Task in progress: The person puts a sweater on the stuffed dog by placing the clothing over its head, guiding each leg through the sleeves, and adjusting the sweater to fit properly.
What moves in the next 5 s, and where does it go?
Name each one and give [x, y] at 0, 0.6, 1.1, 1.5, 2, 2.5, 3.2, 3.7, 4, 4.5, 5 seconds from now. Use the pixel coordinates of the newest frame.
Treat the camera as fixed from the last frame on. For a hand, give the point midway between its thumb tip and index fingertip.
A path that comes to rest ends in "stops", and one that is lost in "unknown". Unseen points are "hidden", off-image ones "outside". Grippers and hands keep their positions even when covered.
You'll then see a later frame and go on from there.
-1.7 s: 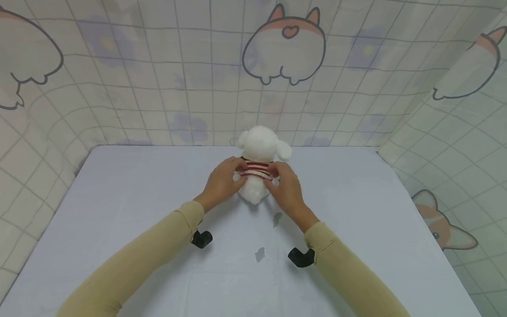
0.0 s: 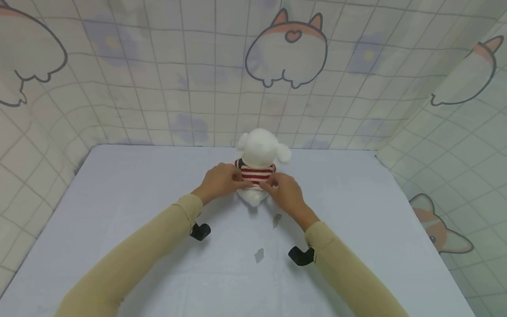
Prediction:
white stuffed dog: [257, 167] [257, 168] [257, 166] [258, 166] [264, 167] [276, 166] [279, 166] [277, 167] [271, 161] [275, 159] [279, 162]
red and white striped sweater: [256, 175] [255, 178] [256, 175] [257, 176] [261, 174] [269, 170] [274, 172] [271, 175] [265, 167] [268, 162] [271, 170]
left hand: [245, 185] [245, 191] [246, 183] [245, 173] [251, 172] [256, 172] [253, 162] [258, 171] [252, 164] [261, 166] [259, 167]
right hand: [262, 185] [259, 185] [262, 181] [262, 174] [261, 172] [271, 168] [278, 170] [277, 175] [272, 168] [270, 163] [276, 166]

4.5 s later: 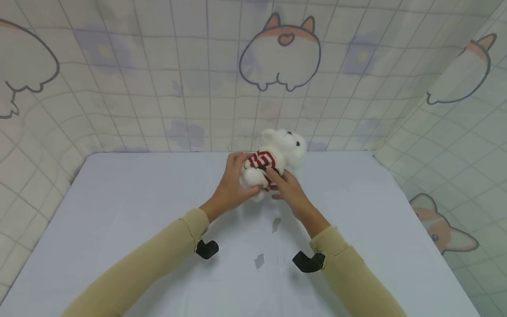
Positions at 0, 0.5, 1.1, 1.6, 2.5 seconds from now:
white stuffed dog: [271, 162] [276, 165] [257, 171] [253, 169] [251, 167]
red and white striped sweater: [264, 166] [268, 173] [256, 187] [252, 183] [250, 183]
left hand: [257, 170] [255, 171] [249, 171] [245, 167] [242, 168]
right hand: [266, 167] [273, 169] [260, 174] stops

